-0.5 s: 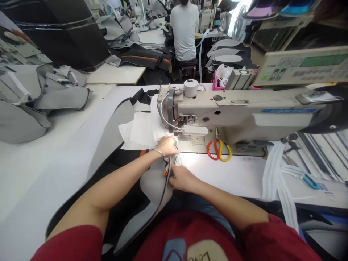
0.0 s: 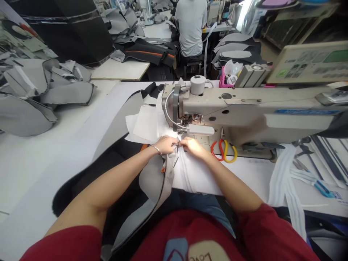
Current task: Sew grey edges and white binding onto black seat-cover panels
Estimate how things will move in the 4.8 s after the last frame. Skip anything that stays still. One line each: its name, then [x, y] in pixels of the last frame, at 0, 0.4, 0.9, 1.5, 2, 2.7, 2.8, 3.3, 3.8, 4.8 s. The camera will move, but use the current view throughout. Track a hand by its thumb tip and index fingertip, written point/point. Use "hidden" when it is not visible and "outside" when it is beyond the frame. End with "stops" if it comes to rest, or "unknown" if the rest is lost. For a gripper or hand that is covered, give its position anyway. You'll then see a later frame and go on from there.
black and grey seat-cover panel: [140, 173] [137, 167] [139, 162] [136, 168] [131, 153] [133, 154] [133, 154] [136, 155] [136, 152] [130, 146]
white binding strip: [184, 169] [184, 170] [185, 169] [181, 156] [181, 156] [178, 167] [179, 167] [177, 167] [180, 167] [181, 182]
left hand: [173, 150]/[178, 147] [174, 150]/[178, 147] [178, 146]/[179, 144] [166, 142]/[170, 139] [174, 145]/[176, 140] [176, 148]/[177, 148] [176, 148]/[178, 149] [177, 148]/[177, 149] [178, 141]/[178, 140] [174, 149]/[173, 149]
right hand: [185, 146]/[180, 146] [184, 145]/[181, 141] [182, 143]/[178, 140] [168, 173]/[165, 168] [162, 172]/[159, 172] [182, 147]/[179, 146] [183, 145]/[180, 142] [181, 146]/[177, 143] [181, 143]/[177, 137] [171, 161]/[168, 161]

